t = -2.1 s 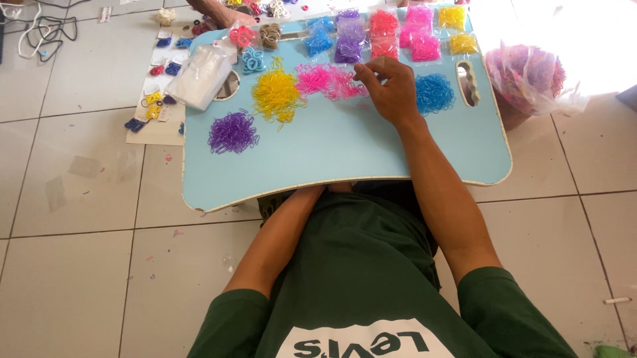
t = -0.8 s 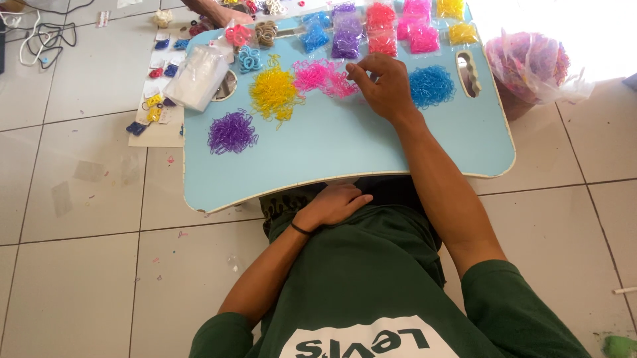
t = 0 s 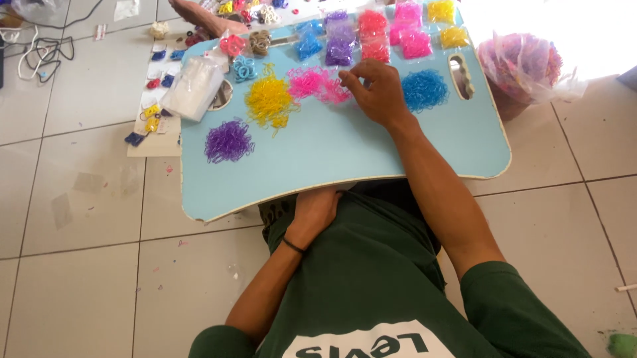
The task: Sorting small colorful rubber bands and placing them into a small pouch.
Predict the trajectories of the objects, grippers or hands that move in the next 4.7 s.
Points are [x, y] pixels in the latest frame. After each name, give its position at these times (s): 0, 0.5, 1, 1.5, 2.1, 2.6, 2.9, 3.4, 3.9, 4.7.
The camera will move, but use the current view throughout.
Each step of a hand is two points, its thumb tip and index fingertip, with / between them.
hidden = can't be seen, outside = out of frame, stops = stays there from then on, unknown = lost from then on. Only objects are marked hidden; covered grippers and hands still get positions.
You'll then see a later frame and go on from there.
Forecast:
small clear pouch of pink rubber bands: [334, 92] [334, 92] [334, 92] [334, 92] [334, 92] [334, 92] [320, 126] [304, 133] [311, 134] [310, 138]
left hand: [346, 203]/[339, 198] [375, 186]/[365, 173] [370, 207]/[351, 206] [366, 251]/[362, 223] [328, 265]/[290, 266] [325, 130]/[308, 80] [326, 130]/[332, 132] [318, 137]/[314, 131] [317, 138]/[316, 131] [321, 141]/[321, 133]
right hand: [341, 73]/[342, 81] [339, 74]/[341, 84] [335, 76]/[340, 86] [336, 77]/[340, 87] [336, 77]/[341, 87] [328, 92]/[330, 99] [344, 83]/[338, 103] [323, 94]/[327, 87] [329, 76]/[331, 75] [320, 107]/[320, 103]

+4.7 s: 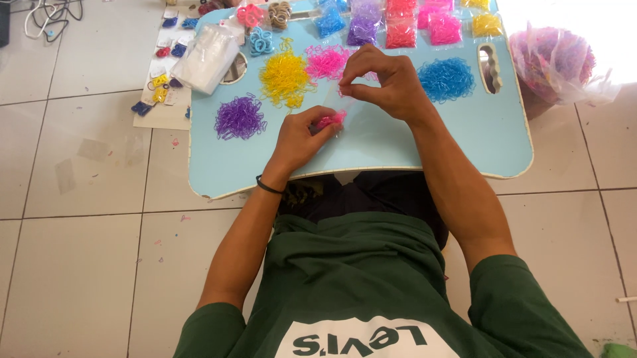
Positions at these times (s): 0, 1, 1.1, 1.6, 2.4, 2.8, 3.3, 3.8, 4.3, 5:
left hand: [338, 125]/[338, 117] [338, 127]/[330, 130] [339, 129]/[339, 117] [340, 128]/[338, 121] [340, 127]/[337, 115] [340, 127]/[339, 118] [339, 127]/[338, 114] [339, 127]/[336, 114] [339, 128]/[338, 116] [340, 127]/[336, 121]
right hand: [341, 89]/[342, 85] [334, 110]/[322, 119] [340, 96]/[330, 111] [337, 109]/[338, 120] [336, 103]/[331, 108] [336, 105]/[338, 107] [339, 102]/[340, 113] [340, 99]/[333, 109] [334, 110]/[332, 119] [363, 64]/[352, 90]

